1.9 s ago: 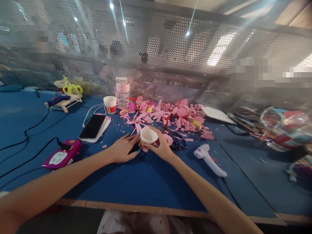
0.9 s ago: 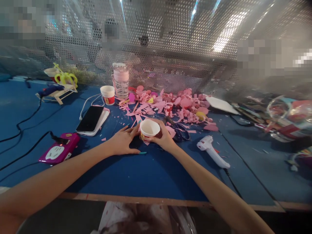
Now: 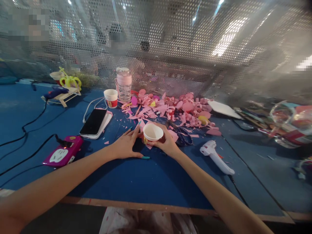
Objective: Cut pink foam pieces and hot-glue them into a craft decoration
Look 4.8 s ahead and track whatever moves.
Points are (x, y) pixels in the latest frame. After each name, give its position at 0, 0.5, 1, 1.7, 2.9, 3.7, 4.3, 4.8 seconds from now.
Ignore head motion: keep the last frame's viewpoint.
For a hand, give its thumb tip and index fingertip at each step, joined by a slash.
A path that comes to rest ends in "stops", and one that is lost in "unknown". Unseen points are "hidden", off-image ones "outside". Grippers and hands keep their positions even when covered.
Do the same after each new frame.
red and white paper cup: (153, 135) (153, 136) (159, 138) (157, 140) (156, 140) (154, 140) stops
pink pencil: hidden hidden hidden hidden hidden (192, 89) (194, 137) (182, 134)
left hand: (143, 157)/(142, 125) (155, 139)/(158, 119) (169, 138)/(165, 118) (166, 136)/(168, 123) (167, 135)/(163, 131) (165, 136)/(161, 131) (164, 136)/(165, 122) (165, 136)/(165, 123)
right hand: (151, 142)/(154, 124) (152, 143)/(155, 125) (153, 145)/(155, 125) (179, 149)/(177, 133) (147, 106)/(142, 106) (203, 86)/(188, 88) (175, 132)/(176, 137) (166, 130)/(169, 136)

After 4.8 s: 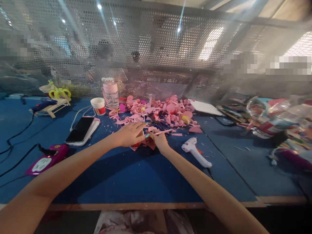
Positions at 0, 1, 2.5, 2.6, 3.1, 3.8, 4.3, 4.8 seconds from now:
pink pencil: (161, 133) (164, 148) (164, 154) (165, 153) (140, 173) (162, 164) (177, 114) (116, 117)
left hand: (145, 136)/(147, 124) (145, 135)/(146, 124) (145, 136)/(146, 124) (145, 135)/(146, 124) (145, 136)/(146, 124) (146, 136)/(146, 123) (144, 135)/(147, 125) (141, 138)/(145, 135)
right hand: (147, 131)/(151, 136) (150, 145)/(154, 149) (148, 145)/(153, 154) (150, 145)/(154, 154) (130, 154)/(132, 159) (148, 149)/(150, 158) (167, 106)/(160, 116) (108, 122)/(119, 120)

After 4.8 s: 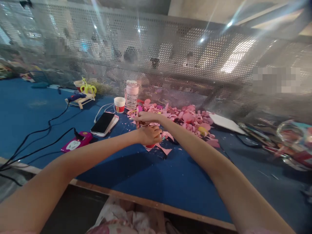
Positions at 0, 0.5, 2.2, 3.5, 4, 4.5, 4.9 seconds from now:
red and white paper cup: (151, 144) (150, 144) (150, 145) (151, 145) (150, 144) (150, 142) (152, 114)
pink pencil: (138, 118) (139, 119) (140, 118) hidden (168, 126) (176, 130) (200, 135)
left hand: (157, 141)/(160, 139) (158, 141)/(159, 139) (160, 139)/(161, 133) (161, 138)/(164, 127) (161, 139)/(160, 129) (158, 140)/(159, 128) (158, 118)/(158, 102)
right hand: (130, 121)/(139, 121) (131, 126)/(139, 127) (133, 123)/(140, 124) (154, 122)/(151, 122) (158, 122)/(162, 128) (165, 124)/(169, 130) (189, 125)/(184, 130)

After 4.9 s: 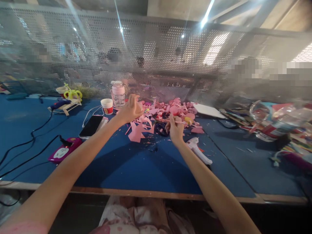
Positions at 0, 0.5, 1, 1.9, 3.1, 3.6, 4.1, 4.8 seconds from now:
red and white paper cup: (138, 110) (133, 107) (139, 103) stops
pink pencil: (175, 122) (156, 123) (156, 127) (153, 130) stops
pink foam piece: (137, 131) (137, 131) (140, 127) (145, 102) (142, 97) (144, 107) (144, 113) (141, 108)
dark blue-handled scissors: (162, 129) (162, 129) (163, 127) (163, 125) (163, 117) (163, 120) (161, 124) (164, 120)
left hand: (144, 113)/(141, 99) (140, 111)/(138, 102) (142, 132)/(142, 118) (146, 112)/(149, 98) (142, 106)/(145, 94) (143, 115)/(152, 103) (143, 120)/(153, 110) (140, 112)/(142, 96)
right hand: (172, 115)/(169, 121) (155, 128)/(152, 124) (159, 132)/(154, 120) (161, 130)/(166, 126) (165, 128)/(157, 128) (157, 127)/(158, 131) (152, 130)/(156, 133) (162, 122)/(159, 130)

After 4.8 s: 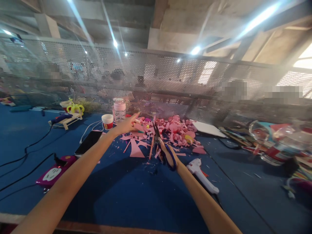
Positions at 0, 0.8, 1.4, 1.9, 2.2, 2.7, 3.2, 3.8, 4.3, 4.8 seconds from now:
pink foam piece: (140, 127) (146, 128) (151, 128) (156, 134) stops
dark blue-handled scissors: (162, 146) (161, 150) (161, 152) (165, 150) stops
left hand: (138, 129)/(141, 114) (150, 123)/(149, 124) (151, 125)/(148, 127) (156, 135)/(150, 138) (156, 133)/(150, 136) (157, 134)/(151, 135) (157, 134)/(152, 136) stops

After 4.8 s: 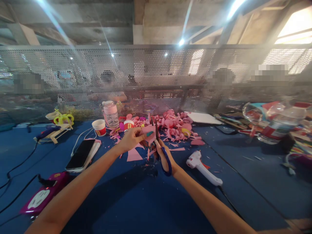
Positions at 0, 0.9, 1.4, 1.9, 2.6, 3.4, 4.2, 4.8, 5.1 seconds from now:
pink foam piece: (150, 133) (149, 134) (148, 133) (146, 133) (144, 134) (142, 135) stops
left hand: (152, 135)/(146, 137) (151, 136)/(146, 137) (150, 135)/(143, 137) (148, 135)/(141, 137) (146, 135)/(140, 136) (145, 137)/(138, 140) (145, 140)/(138, 142) (144, 139)/(138, 139) (143, 137)/(136, 137)
right hand: (155, 143)/(151, 143) (156, 142)/(153, 147) (155, 143)/(154, 149) (154, 144)/(154, 150) (152, 144)/(152, 150) stops

